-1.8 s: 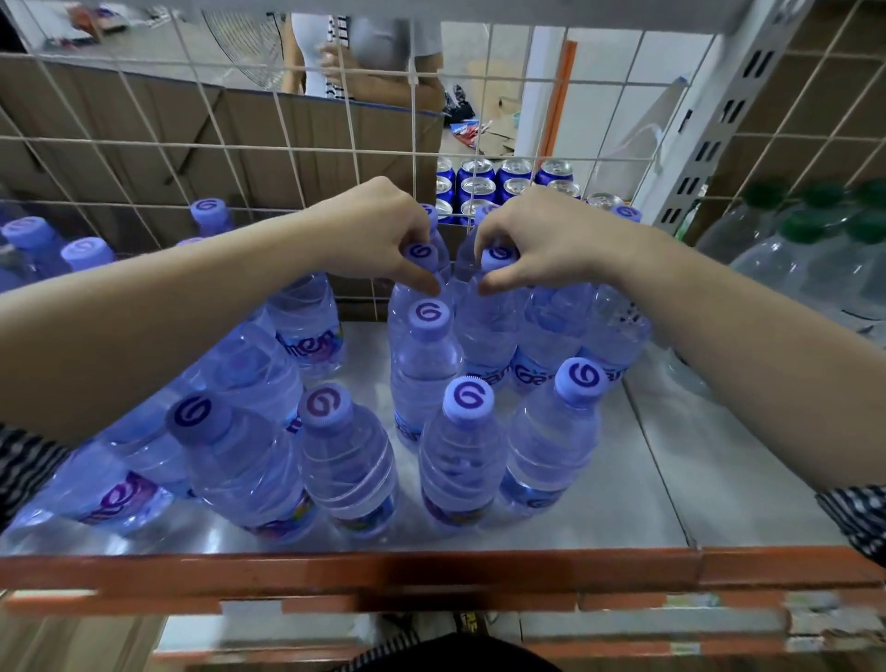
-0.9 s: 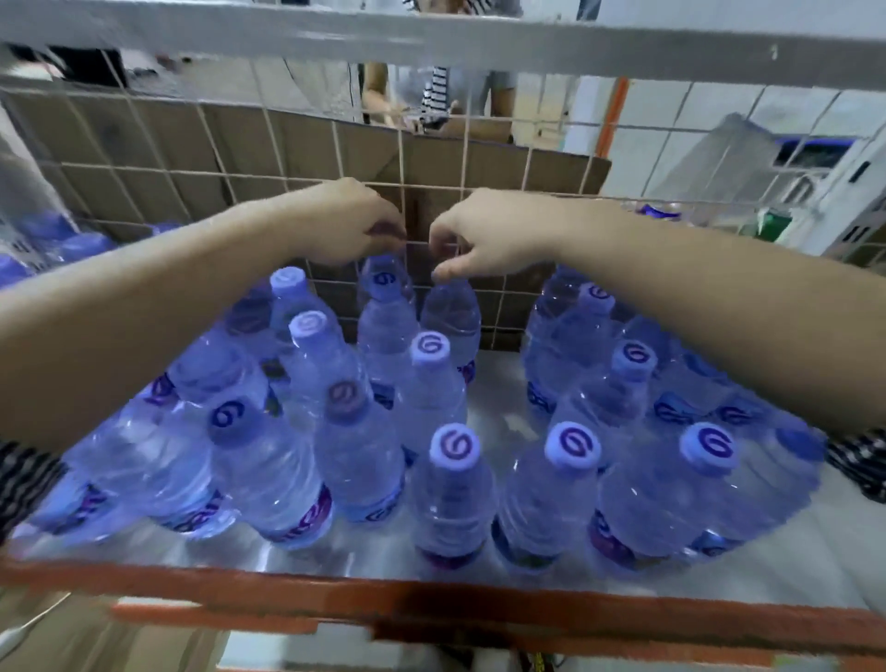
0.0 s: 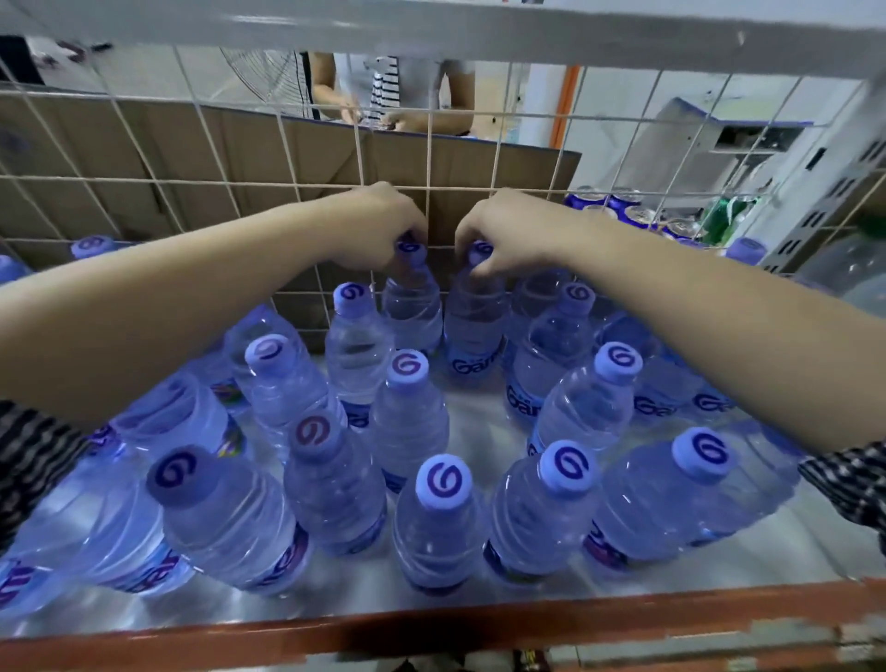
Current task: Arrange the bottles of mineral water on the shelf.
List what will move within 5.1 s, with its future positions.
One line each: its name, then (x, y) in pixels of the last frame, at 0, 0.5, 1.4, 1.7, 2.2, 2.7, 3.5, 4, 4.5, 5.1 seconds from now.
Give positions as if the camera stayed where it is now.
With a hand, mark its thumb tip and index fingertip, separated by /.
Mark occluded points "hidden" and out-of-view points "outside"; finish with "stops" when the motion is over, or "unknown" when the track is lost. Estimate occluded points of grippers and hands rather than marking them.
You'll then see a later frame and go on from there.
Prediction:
blue-capped water bottle: (411, 305) (423, 318) (413, 296) (413, 296) (413, 296) (413, 296) hidden hidden hidden hidden
blue-capped water bottle: (408, 420) (408, 420) (408, 420) (452, 379) (483, 365) (486, 370) hidden hidden hidden hidden
blue-capped water bottle: (357, 353) (357, 353) (355, 353) (380, 361) (413, 360) stops
blue-capped water bottle: (260, 339) (260, 339) (260, 339) (260, 339) (260, 339) (260, 339) (247, 360) (319, 304) (340, 306) (345, 305)
blue-capped water bottle: hidden hidden hidden hidden hidden hidden (188, 316) (249, 316) (268, 315) (276, 321)
left hand: (421, 280)/(418, 250) (425, 292)/(412, 265) (364, 336)/(371, 292) (392, 325)/(377, 286) (423, 325)/(416, 286) (378, 283)/(375, 237) (194, 315)/(206, 265) (254, 293)/(250, 251) (268, 278)/(268, 251) (304, 295)/(247, 264)
right hand: (468, 276)/(464, 262) (471, 283)/(488, 267) (377, 410)/(415, 371) (447, 345)/(459, 320) (480, 325)/(469, 298) (428, 297)/(423, 266) (235, 328)/(260, 300) (326, 281)/(304, 260) (316, 275)/(359, 260) (333, 283)/(340, 257)

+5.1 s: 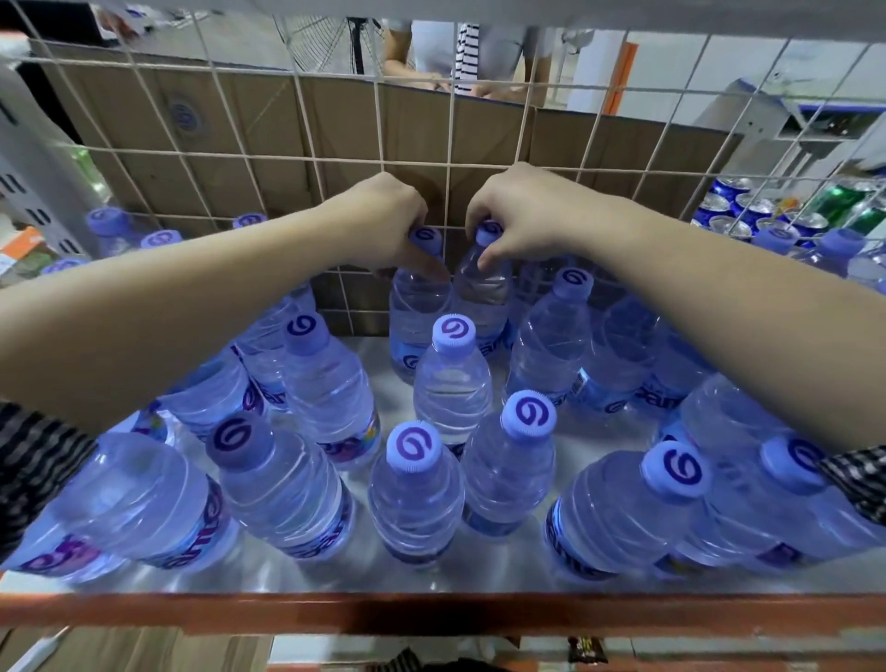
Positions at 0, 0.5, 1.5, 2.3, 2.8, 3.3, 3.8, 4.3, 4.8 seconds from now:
blue-capped water bottle: (453, 378) (453, 378) (479, 345) (485, 342) (477, 349) stops
blue-capped water bottle: (330, 389) (330, 389) (408, 353) (414, 339) (412, 349) stops
blue-capped water bottle: hidden hidden hidden hidden (184, 303) (230, 271) (315, 292) (324, 291) (334, 295)
blue-capped water bottle: hidden hidden hidden hidden hidden (183, 282) (258, 268) (276, 256) (279, 254)
left hand: (448, 277)/(395, 244) (436, 270)/(397, 236) (432, 324)/(388, 281) (432, 323)/(439, 272) (296, 232)/(302, 216) (198, 289)/(203, 255) (266, 262)/(275, 231) (275, 256)/(298, 225) (304, 265)/(254, 233)
right hand: (475, 266)/(479, 239) (475, 265)/(468, 232) (485, 306)/(473, 283) (483, 328)/(482, 291) (335, 249)/(348, 242) (219, 246)/(248, 226) (313, 250)/(334, 232) (342, 256)/(319, 245) (328, 260)/(337, 235)

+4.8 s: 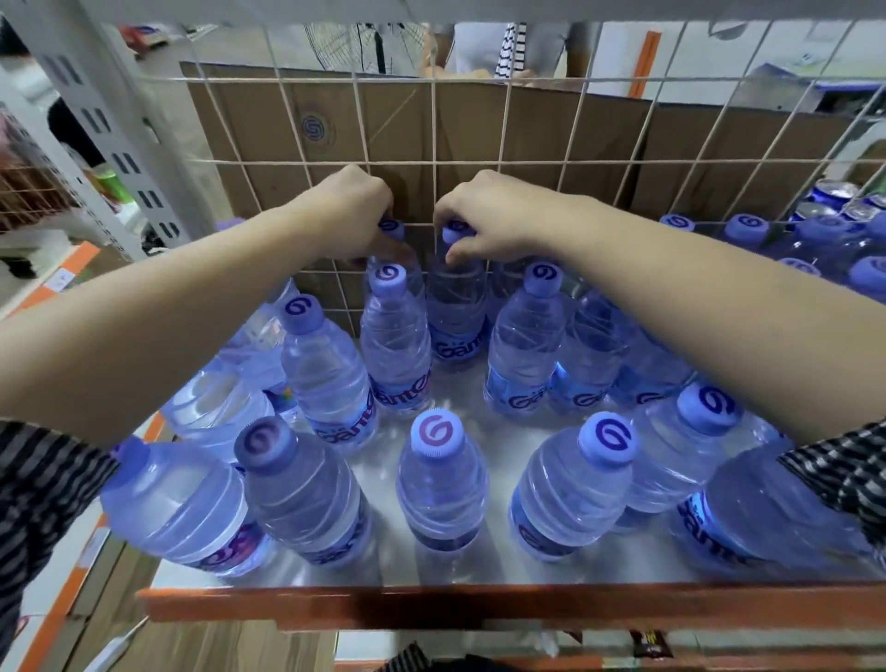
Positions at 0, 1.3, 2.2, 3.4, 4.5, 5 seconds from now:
blue-capped water bottle: (457, 295) (452, 251) stops
blue-capped water bottle: (389, 258) hidden hidden (334, 273) stops
blue-capped water bottle: (395, 339) (458, 339) (459, 342) (403, 339) stops
blue-capped water bottle: (327, 371) (381, 348) (381, 351) hidden hidden hidden
blue-capped water bottle: (266, 285) (266, 285) (266, 285) (266, 285) (306, 243) (302, 243)
blue-capped water bottle: (260, 353) (260, 353) (260, 353) (260, 353) (293, 358) (286, 361)
left hand: (417, 267)/(365, 238) (395, 319)/(396, 287) (416, 261)/(391, 259) (175, 214)/(195, 208) (311, 232)/(311, 227) (309, 235)/(324, 227)
right hand: (443, 262)/(446, 237) (438, 314)/(445, 279) (414, 305)/(451, 291) (218, 220)/(232, 222) (282, 328)/(270, 304) (263, 316)/(276, 286)

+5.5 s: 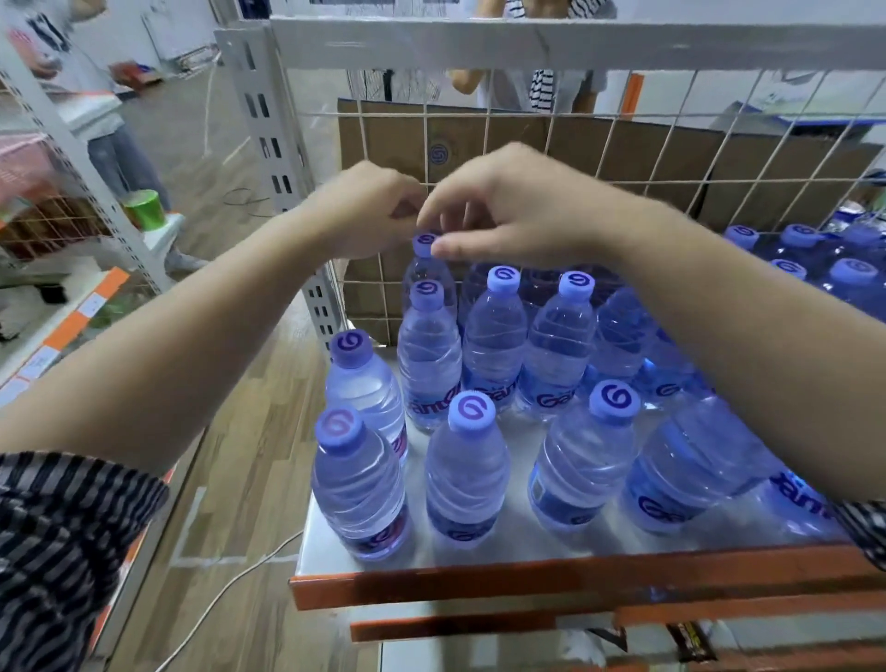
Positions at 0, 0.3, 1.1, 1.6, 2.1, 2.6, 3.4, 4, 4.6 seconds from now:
left hand: (426, 218)/(419, 220) (497, 196)/(501, 183) outside outside outside outside outside outside outside
right hand: (431, 244)/(422, 226) (575, 231)/(564, 210) outside outside outside outside outside outside outside

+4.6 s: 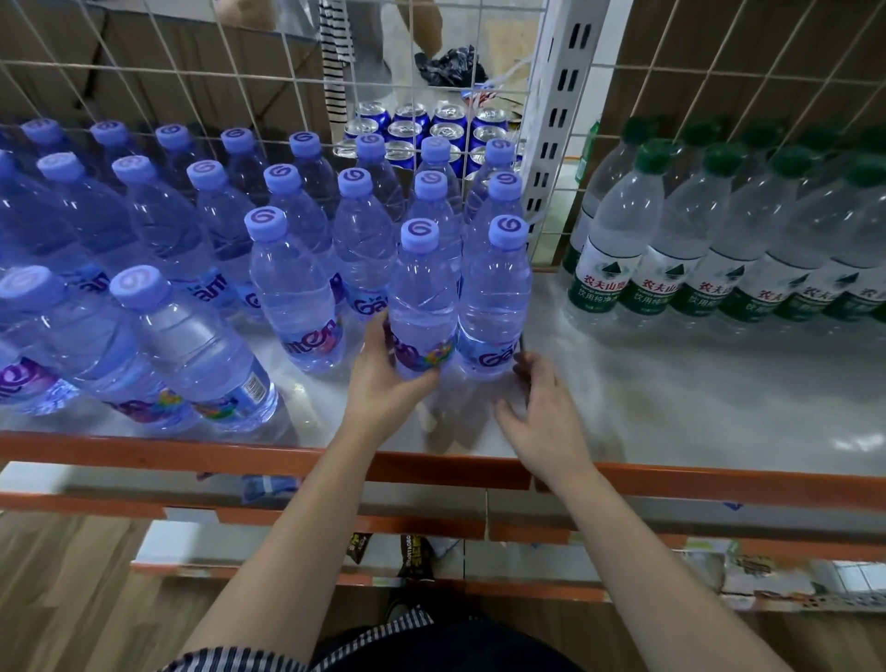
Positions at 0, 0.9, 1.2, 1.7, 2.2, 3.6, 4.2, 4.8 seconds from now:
blue-capped water bottle: (293, 288) (293, 288) (293, 288) (293, 288) (287, 295) (349, 296) stops
blue-capped water bottle: (198, 351) (198, 351) (198, 351) (198, 351) (202, 352) (300, 285) stops
left hand: (445, 369)/(401, 319) (457, 352)/(394, 337) (445, 358)/(403, 322) (293, 294)/(285, 258) (169, 300)/(144, 264) (322, 341)/(275, 301) (326, 349)/(285, 320) (328, 353)/(282, 317)
right hand: (499, 402)/(518, 357) (496, 406)/(510, 367) (494, 404)/(501, 370) (357, 282)/(340, 267) (237, 236)/(289, 209) (344, 386)/(349, 375) (366, 413)/(370, 411) (366, 412)/(369, 409)

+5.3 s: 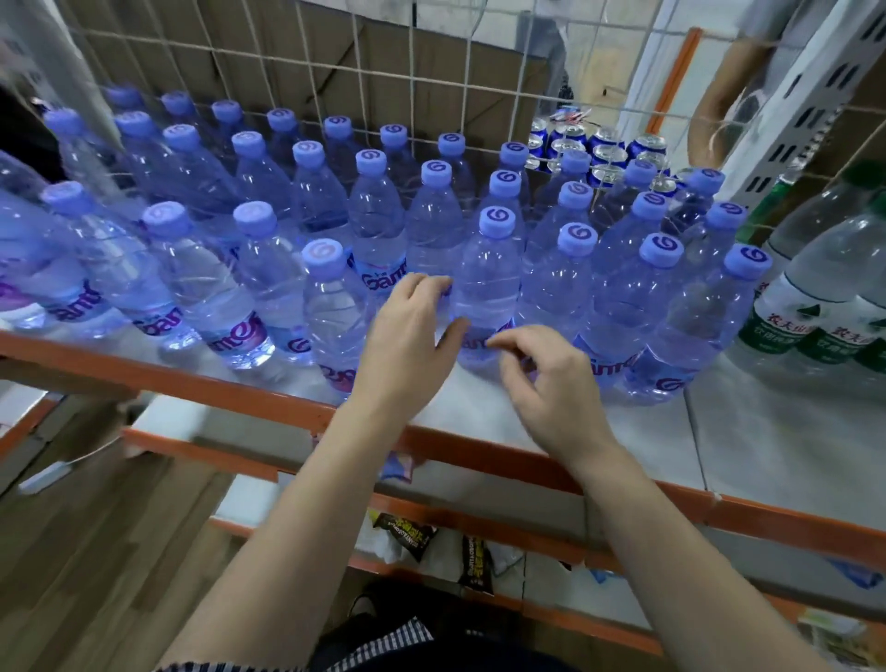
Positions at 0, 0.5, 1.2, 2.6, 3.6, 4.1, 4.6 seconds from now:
blue-capped water bottle: (336, 316) (326, 319) (410, 264) stops
blue-capped water bottle: (277, 284) (277, 286) (355, 267) (367, 263) (264, 262) stops
blue-capped water bottle: (210, 287) (210, 287) (210, 287) (210, 287) (210, 287) (227, 271) (288, 250)
blue-capped water bottle: (125, 270) (125, 270) (125, 270) (125, 270) (125, 270) (152, 261) (226, 242)
left hand: (464, 316)/(450, 277) (262, 199)/(258, 170) (367, 207)/(363, 185) (378, 328)/(354, 286) (82, 191)/(71, 152) (122, 192)/(130, 172) (211, 178)/(219, 158)
right hand: (506, 352)/(490, 344) (287, 274)/(326, 245) (403, 208)/(406, 195) (424, 388)/(433, 390) (131, 228)/(169, 197) (184, 208)/(223, 200) (257, 199)/(275, 174)

